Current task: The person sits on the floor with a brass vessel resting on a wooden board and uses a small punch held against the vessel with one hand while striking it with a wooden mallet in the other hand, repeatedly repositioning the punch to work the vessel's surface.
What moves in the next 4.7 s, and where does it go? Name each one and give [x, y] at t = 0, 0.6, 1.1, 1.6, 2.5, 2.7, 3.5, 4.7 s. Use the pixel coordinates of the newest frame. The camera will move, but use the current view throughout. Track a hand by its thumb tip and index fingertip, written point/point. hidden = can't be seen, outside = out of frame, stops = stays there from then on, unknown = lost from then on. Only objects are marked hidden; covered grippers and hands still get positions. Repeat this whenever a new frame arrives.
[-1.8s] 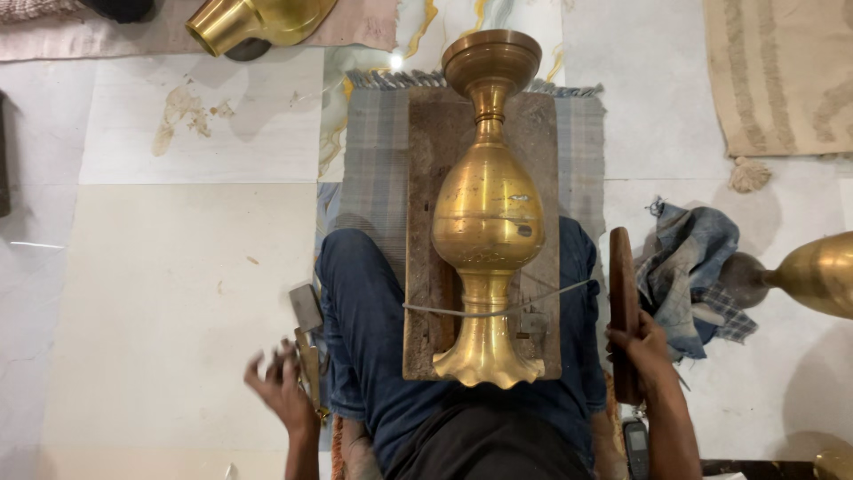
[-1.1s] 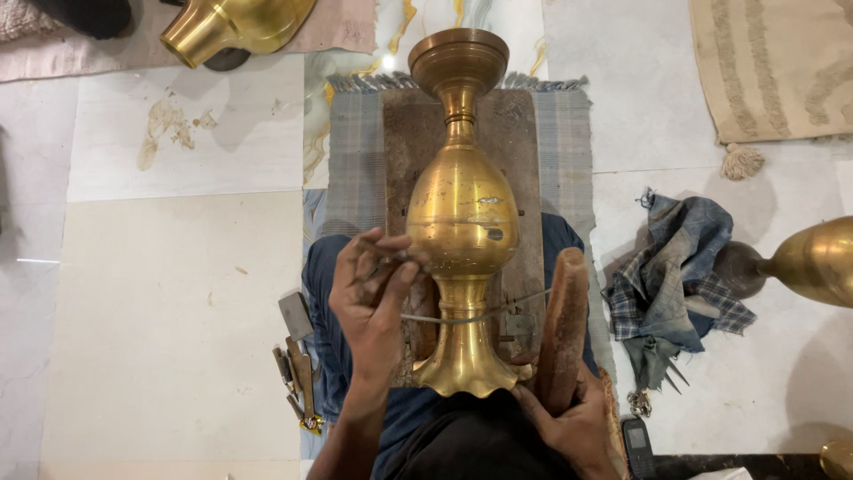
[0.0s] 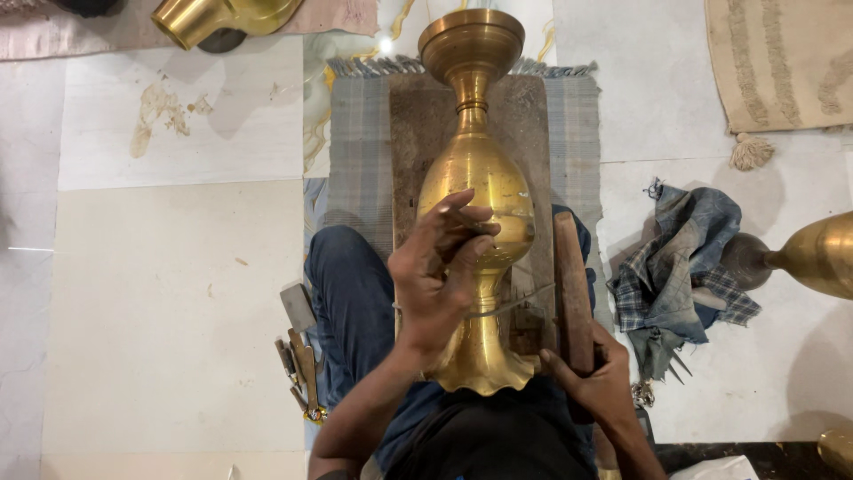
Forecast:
wooden mallet stick: [574, 304] [579, 227] [578, 215] [571, 208] [586, 256] [605, 271] [592, 215] [590, 203]
small metal punch: [469, 225] [475, 228] [463, 258] [486, 242] [528, 213] [540, 224] [477, 234] [465, 234]
left hand: [482, 246]/[469, 200] [485, 239]/[470, 204] [473, 255]/[463, 223] [478, 263]/[512, 211] [475, 241]/[541, 185] [498, 230]/[562, 198] [477, 245]/[478, 190] [475, 233]/[479, 199]
right hand: [548, 351]/[562, 328] [592, 282]/[605, 237] [633, 252]/[636, 215] [645, 255]/[646, 226] [568, 306]/[582, 294] [583, 321]/[597, 309] [660, 267]/[671, 239] [659, 260]/[668, 231]

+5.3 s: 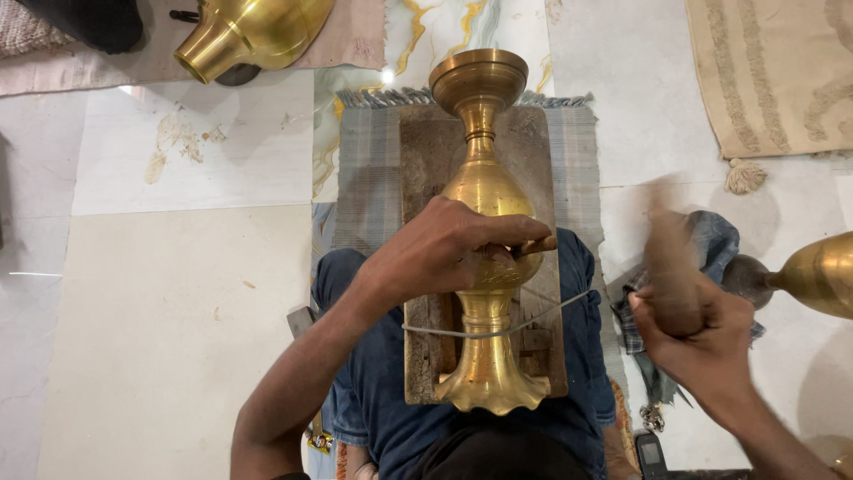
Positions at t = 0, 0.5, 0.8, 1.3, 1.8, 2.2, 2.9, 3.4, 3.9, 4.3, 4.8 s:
wooden mallet stick: [673, 273] [588, 221] [567, 211] [590, 288] [624, 320] [607, 342] [649, 376] [614, 337] [696, 266] [626, 208] [580, 208]
small metal punch: [536, 245] [489, 246] [475, 257] [538, 250] [550, 278] [550, 299] [550, 308] [546, 285] [536, 261] [500, 244] [493, 240]
left hand: [503, 261]/[548, 230] [479, 254]/[494, 222] [471, 265]/[471, 230] [501, 274]/[543, 239] [527, 270]/[571, 272] [527, 286]/[556, 298] [522, 285]/[556, 303] [519, 277]/[568, 282] [502, 278]/[535, 248] [473, 265]/[496, 227] [486, 252]/[495, 224]
right hand: [639, 318]/[650, 296] [653, 264]/[652, 234] [647, 256]/[658, 230] [559, 331]/[567, 324] [612, 338]/[627, 332] [587, 339]/[606, 335] [587, 343]/[607, 345] [604, 349]/[622, 341] [647, 295]/[651, 286] [635, 267]/[645, 241] [609, 277]/[612, 249]

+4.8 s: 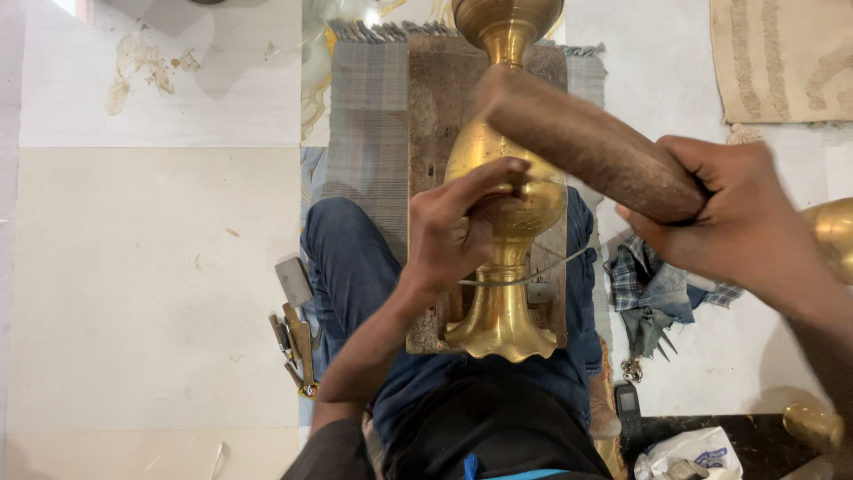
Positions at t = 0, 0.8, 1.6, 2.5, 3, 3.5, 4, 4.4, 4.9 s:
wooden mallet stick: [606, 153] [648, 243] [610, 304] [732, 143] [605, 186] [624, 184] [657, 260] [643, 300] [646, 330]
small metal punch: [513, 184] [552, 211] [556, 252] [507, 197] [514, 197] [520, 197] [557, 226] [564, 254] [551, 269]
left hand: [502, 198]/[519, 165] [531, 226]/[577, 200] [528, 241]/[565, 254] [479, 209]/[506, 186] [466, 204]/[478, 192] [497, 214]/[523, 182] [508, 215]/[568, 206] [527, 216]/[585, 238] [523, 233]/[548, 253]
right hand: [629, 226]/[636, 197] [647, 264]/[666, 250] [607, 300]/[627, 294] [682, 231]/[684, 194] [669, 216]/[690, 187] [608, 238]/[619, 220] [662, 256]/[674, 263] [618, 292]/[630, 290] [614, 289]/[624, 306]

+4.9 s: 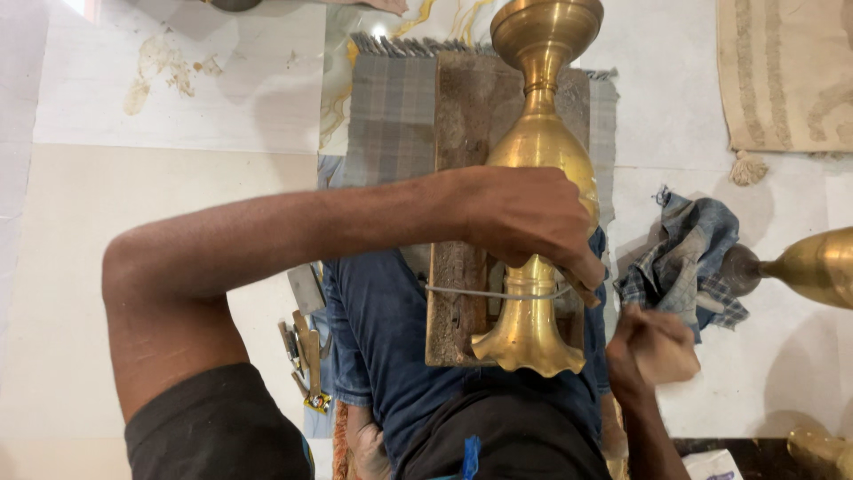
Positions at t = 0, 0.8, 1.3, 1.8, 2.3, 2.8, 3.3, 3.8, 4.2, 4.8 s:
wooden mallet stick: [661, 349] [706, 252] [627, 223] [622, 217] [782, 241] [704, 294] [640, 317] [640, 341] [609, 314] [619, 274]
small metal punch: [578, 285] [549, 234] [555, 235] [560, 236] [565, 237] [586, 259] [574, 277] [464, 279] [483, 291] [512, 223]
left hand: [550, 249]/[576, 270] [499, 236]/[547, 222] [484, 245]/[490, 252] [499, 221]/[505, 221] [521, 241]/[564, 222] [527, 226]/[593, 244] [528, 233]/[576, 261] [483, 297]/[467, 273] [494, 316]/[490, 278] [519, 227]/[514, 206]
right hand: [629, 308]/[638, 325] [724, 296]/[734, 262] [706, 278]/[701, 233] [701, 281]/[697, 247] [680, 286]/[697, 273] [683, 288]/[692, 302] [656, 323]/[679, 315] [583, 363]/[587, 353] [557, 347]/[570, 335] [573, 309]/[583, 301]

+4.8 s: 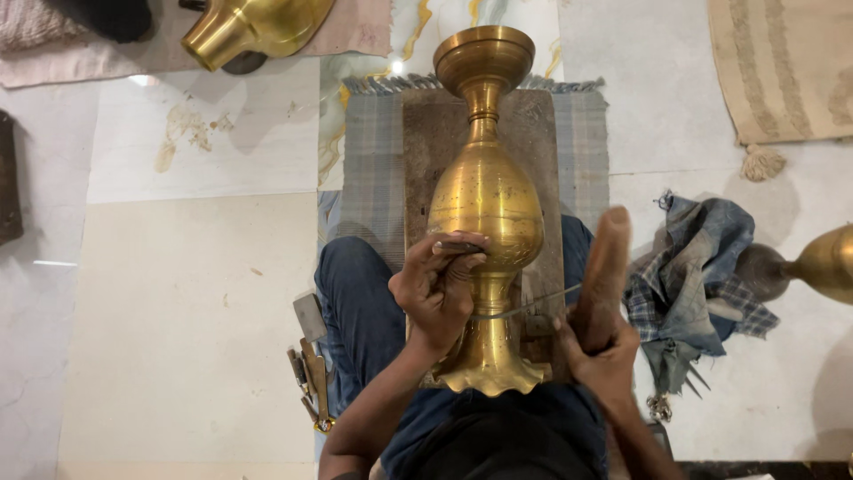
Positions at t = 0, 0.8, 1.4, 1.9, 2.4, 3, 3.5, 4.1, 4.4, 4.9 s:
wooden mallet stick: [602, 287] [581, 263] [608, 234] [666, 303] [615, 282] [601, 258] [562, 266] [580, 209] [603, 213] [576, 214]
small metal punch: [458, 247] [494, 242] [521, 238] [549, 265] [525, 254] hidden hidden [456, 240] [468, 237] [488, 230]
left hand: [469, 250]/[457, 231] [478, 267]/[472, 258] [502, 253]/[523, 222] [510, 256]/[561, 256] [499, 246]/[536, 249] [473, 264]/[489, 258] [481, 271]/[485, 274] [460, 243]/[448, 222] [456, 250]/[455, 243] [466, 248]/[475, 237]
right hand: [559, 325]/[568, 316] [597, 282]/[599, 238] [606, 294]/[613, 269] [610, 323]/[620, 317] [637, 313]/[652, 298] [662, 293]/[667, 256] [607, 281]/[603, 248] [613, 243]/[618, 210] [620, 232]/[618, 206] [606, 241]/[615, 201]

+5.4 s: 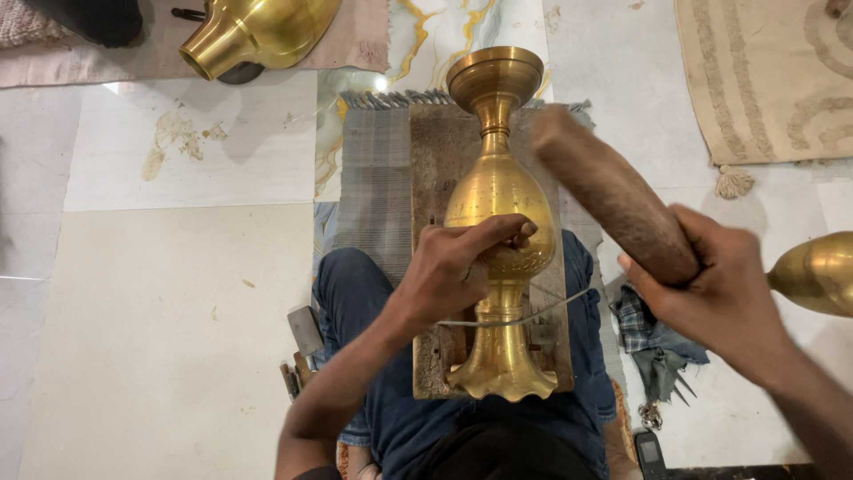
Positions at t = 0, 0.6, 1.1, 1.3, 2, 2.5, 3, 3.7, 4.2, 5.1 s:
wooden mallet stick: [626, 207] [651, 310] [640, 260] [651, 235] [577, 240] [547, 178] [555, 178] [625, 220] [659, 209] [593, 185]
small metal punch: [520, 235] [549, 265] [540, 251] [519, 243] [488, 238] [466, 235] [480, 227] [525, 229] [529, 234] [470, 239]
left hand: [494, 253]/[526, 218] [515, 259]/[564, 254] [500, 265]/[543, 241] [501, 261]/[521, 234] [470, 270]/[477, 249] [469, 241]/[458, 217] [474, 239]/[479, 215] [504, 256]/[537, 214] [499, 266]/[526, 225] [470, 239]/[474, 219]
right hand: [627, 268]/[635, 245] [632, 318]/[653, 297] [644, 297]/[653, 273] [653, 282]/[657, 249] [624, 266]/[632, 238] [611, 220]/[607, 200] [598, 211]/[600, 175] [623, 273]/[632, 251] [646, 266]/[650, 238] [607, 204]/[616, 179]

